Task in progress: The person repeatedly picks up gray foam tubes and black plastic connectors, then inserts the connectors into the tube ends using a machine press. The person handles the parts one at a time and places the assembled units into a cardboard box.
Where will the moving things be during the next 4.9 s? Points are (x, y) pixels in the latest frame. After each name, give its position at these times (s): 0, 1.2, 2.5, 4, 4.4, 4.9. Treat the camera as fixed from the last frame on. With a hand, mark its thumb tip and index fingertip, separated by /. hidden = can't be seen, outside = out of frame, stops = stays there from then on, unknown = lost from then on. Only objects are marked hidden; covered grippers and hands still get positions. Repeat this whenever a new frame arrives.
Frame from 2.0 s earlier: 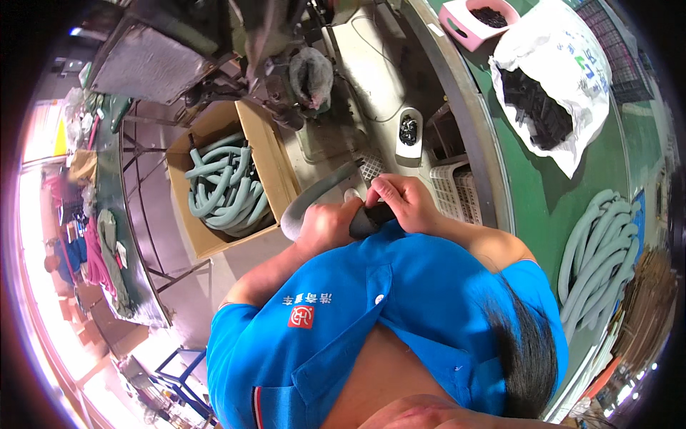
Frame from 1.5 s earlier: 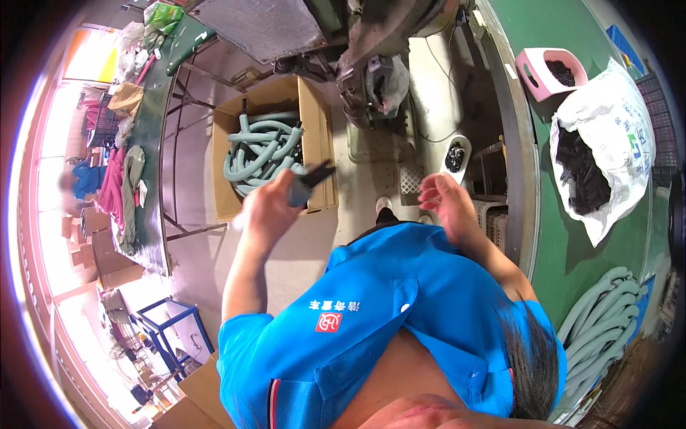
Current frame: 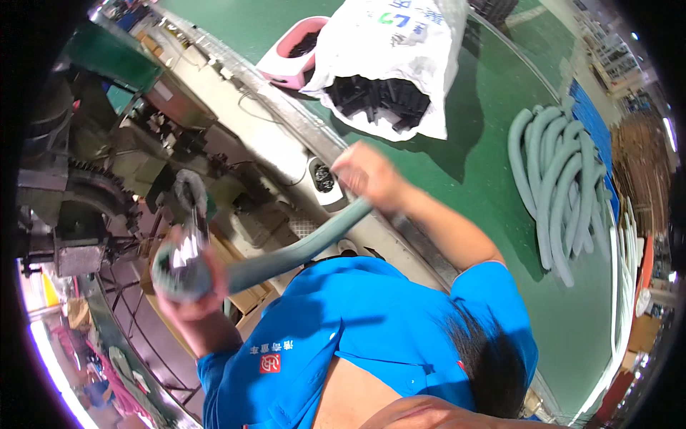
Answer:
gray foam tube: (263, 267) (233, 310) (198, 310) (182, 278) (170, 247) (184, 275)
black plastic connector: hidden (266, 252) (198, 283) (182, 255) (178, 230) (180, 223)
left hand: (215, 300)/(199, 236) (249, 319)/(236, 291) (203, 315)/(194, 305) (189, 284)/(176, 271) (170, 256)/(162, 245) (180, 259)/(167, 243)
right hand: (340, 182)/(341, 170) (268, 254)/(254, 251) (204, 187)/(206, 184) (165, 239)/(186, 239) (167, 207)/(172, 201) (173, 205)/(175, 196)

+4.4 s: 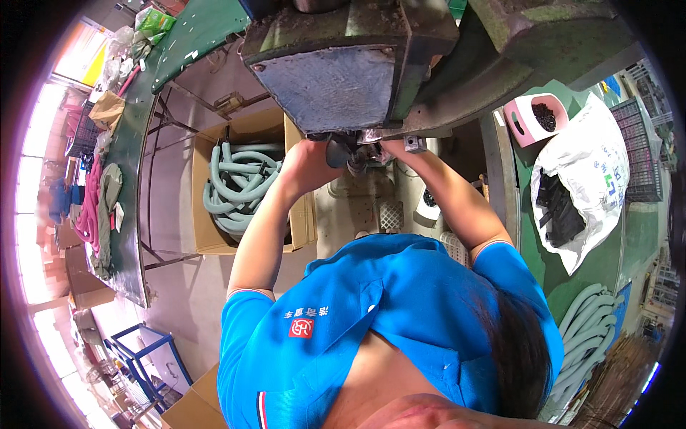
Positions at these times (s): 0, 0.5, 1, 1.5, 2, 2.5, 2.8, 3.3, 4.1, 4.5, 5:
gray foam tube: (337, 154) (319, 189) (318, 160) (309, 161) (346, 272) (413, 241) (442, 224) (485, 270) (440, 269) (441, 259) (439, 279)
black plastic connector: (364, 151) (366, 145) (369, 140) (369, 143) (402, 275) (407, 218) (293, 171) (523, 250) (521, 215) hidden hidden
left hand: (337, 167)/(333, 146) (339, 177)/(334, 147) (314, 178)/(311, 149) (304, 177)/(303, 156) (336, 276)/(340, 256) (384, 240)/(383, 221) (341, 211)/(340, 204) (568, 259)/(569, 158) (479, 271)/(489, 224) (444, 273)/(449, 236) (436, 295)/(452, 261)
right hand: (370, 119)/(375, 118) (371, 121)/(374, 113) (379, 121)/(387, 116) (382, 127)/(385, 126) (410, 245)/(414, 275) (508, 236)/(486, 240) (481, 269)/(475, 233) (427, 298)/(430, 275) (432, 274)/(440, 247) (536, 215)/(540, 207) (531, 258)/(514, 248)

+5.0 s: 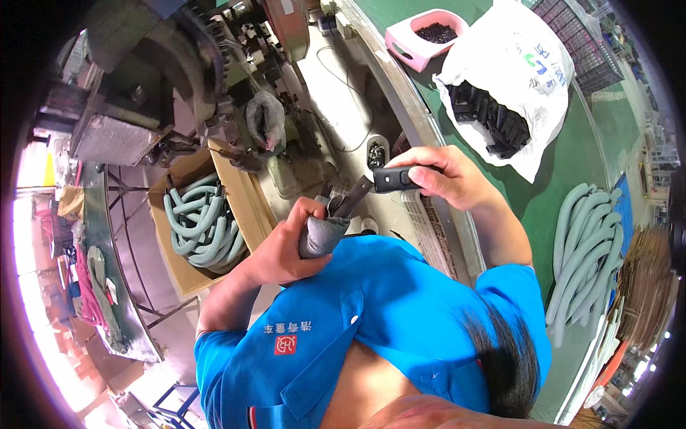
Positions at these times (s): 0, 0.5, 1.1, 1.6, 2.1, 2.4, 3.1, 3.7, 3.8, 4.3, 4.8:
gray foam tube: (318, 238) (319, 264) (279, 245) (249, 250) (238, 237) (235, 234) (225, 178) (228, 181) (227, 183) (225, 215) (222, 214)
black plastic connector: (401, 178) (361, 204) (283, 199) (238, 208) (228, 195) (228, 189) (226, 148) (231, 150) (232, 151) (242, 150) (245, 143)
left hand: (327, 255)/(322, 215) (311, 283)/(308, 245) (271, 262)/(261, 231) (239, 262)/(227, 236) (231, 252)/(219, 225) (231, 248)/(218, 221) (223, 190)/(211, 161) (224, 193)/(210, 166) (223, 195)/(210, 167) (231, 193)/(224, 162) (234, 190)/(227, 156)
right hand: (411, 173)/(391, 171) (354, 182)/(351, 195) (277, 148)/(285, 162) (273, 116)/(278, 110) (264, 118)/(266, 117) (231, 141)/(236, 142) (228, 119)/(232, 110) (236, 125)/(240, 115) (243, 129)/(248, 119) (236, 120)/(241, 117) (251, 121)/(247, 116)

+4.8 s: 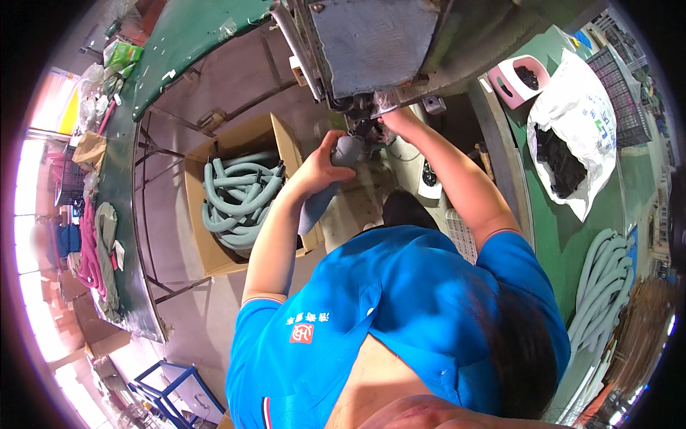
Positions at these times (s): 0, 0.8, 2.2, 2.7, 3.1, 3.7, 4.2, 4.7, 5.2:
gray foam tube: (319, 198) (312, 216) (257, 188) hidden hidden hidden hidden hidden hidden
gray foam tube: hidden hidden hidden (599, 288) (600, 275) (544, 235) (463, 246) (433, 266) (375, 258)
black plastic connector: hidden hidden hidden hidden hidden hidden (514, 192) (495, 239) (449, 230)
left hand: (351, 175)/(346, 137) (349, 195)/(349, 144) (246, 160)/(234, 140) (365, 217)/(370, 204) (448, 228)/(452, 214) (530, 242)/(519, 182) (454, 266)/(446, 233) (425, 277)/(429, 254) (379, 279)/(383, 252)
right hand: (374, 109)/(368, 102) (381, 106)/(382, 122) (468, 202)/(464, 209) (579, 281)/(587, 283) (595, 272)/(601, 270) (533, 192)/(534, 190) (519, 191)/(510, 180) (485, 229)/(471, 231) (436, 239)/(428, 237)

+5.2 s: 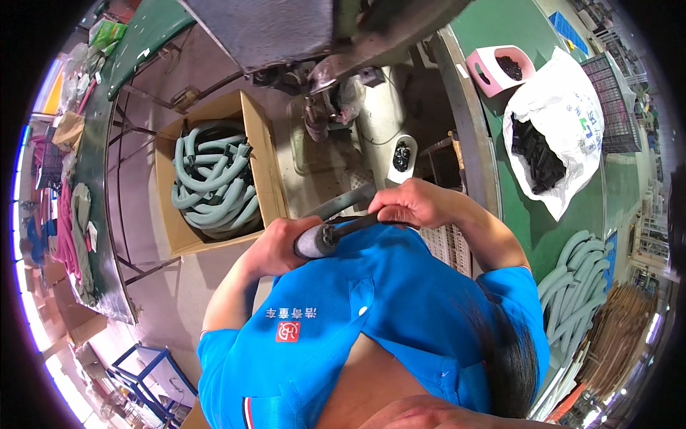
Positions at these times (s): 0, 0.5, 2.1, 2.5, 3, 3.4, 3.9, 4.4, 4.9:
gray foam tube: (311, 242) (288, 230) (288, 217) (284, 200) (297, 166) (296, 117) (277, 140) (278, 131) (277, 127)
black plastic connector: (397, 217) (365, 213) (311, 185) (307, 169) (321, 145) (325, 113) (325, 112) (329, 100) (326, 97)
left hand: (320, 264)/(326, 235) (303, 249)/(303, 220) (306, 223)/(289, 209) (297, 207)/(283, 192) (302, 174)/(290, 156) (304, 125)/(293, 111) (279, 153)/(272, 129) (278, 145)/(272, 122) (276, 143)/(267, 118)
right hand: (380, 225)/(373, 223) (355, 203)/(357, 215) (332, 90)/(335, 84) (314, 97)/(311, 99) (321, 112)/(333, 126) (329, 89)/(334, 92) (337, 84)/(334, 90) (340, 79)/(340, 92) (341, 75)/(339, 90)

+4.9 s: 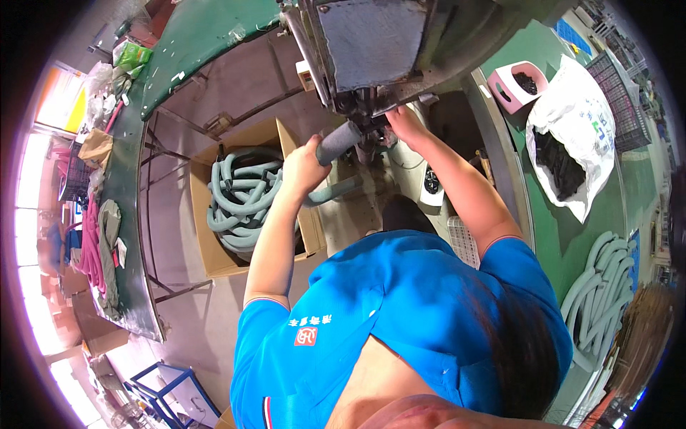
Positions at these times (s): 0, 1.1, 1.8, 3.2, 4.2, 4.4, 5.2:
gray foam tube: (330, 148) (419, 229) (504, 222) (479, 212) (479, 258) (479, 264) (391, 247)
black plastic connector: (372, 121) (287, 172) hidden hidden hidden hidden hidden
black plastic connector: hidden hidden hidden hidden (534, 219) (524, 218) (483, 211)
left hand: (327, 163)/(318, 140) (340, 204)/(329, 193) (552, 200)/(518, 101) (492, 228)/(480, 168) (480, 280)/(490, 247) (481, 286)/(492, 255) (389, 264)/(388, 238)
right hand: (384, 101)/(382, 115) (508, 191)/(505, 193) (456, 269)/(454, 252) (533, 167)/(535, 159) (530, 221)/(516, 214) (519, 230)/(507, 223) (480, 203)/(472, 217)

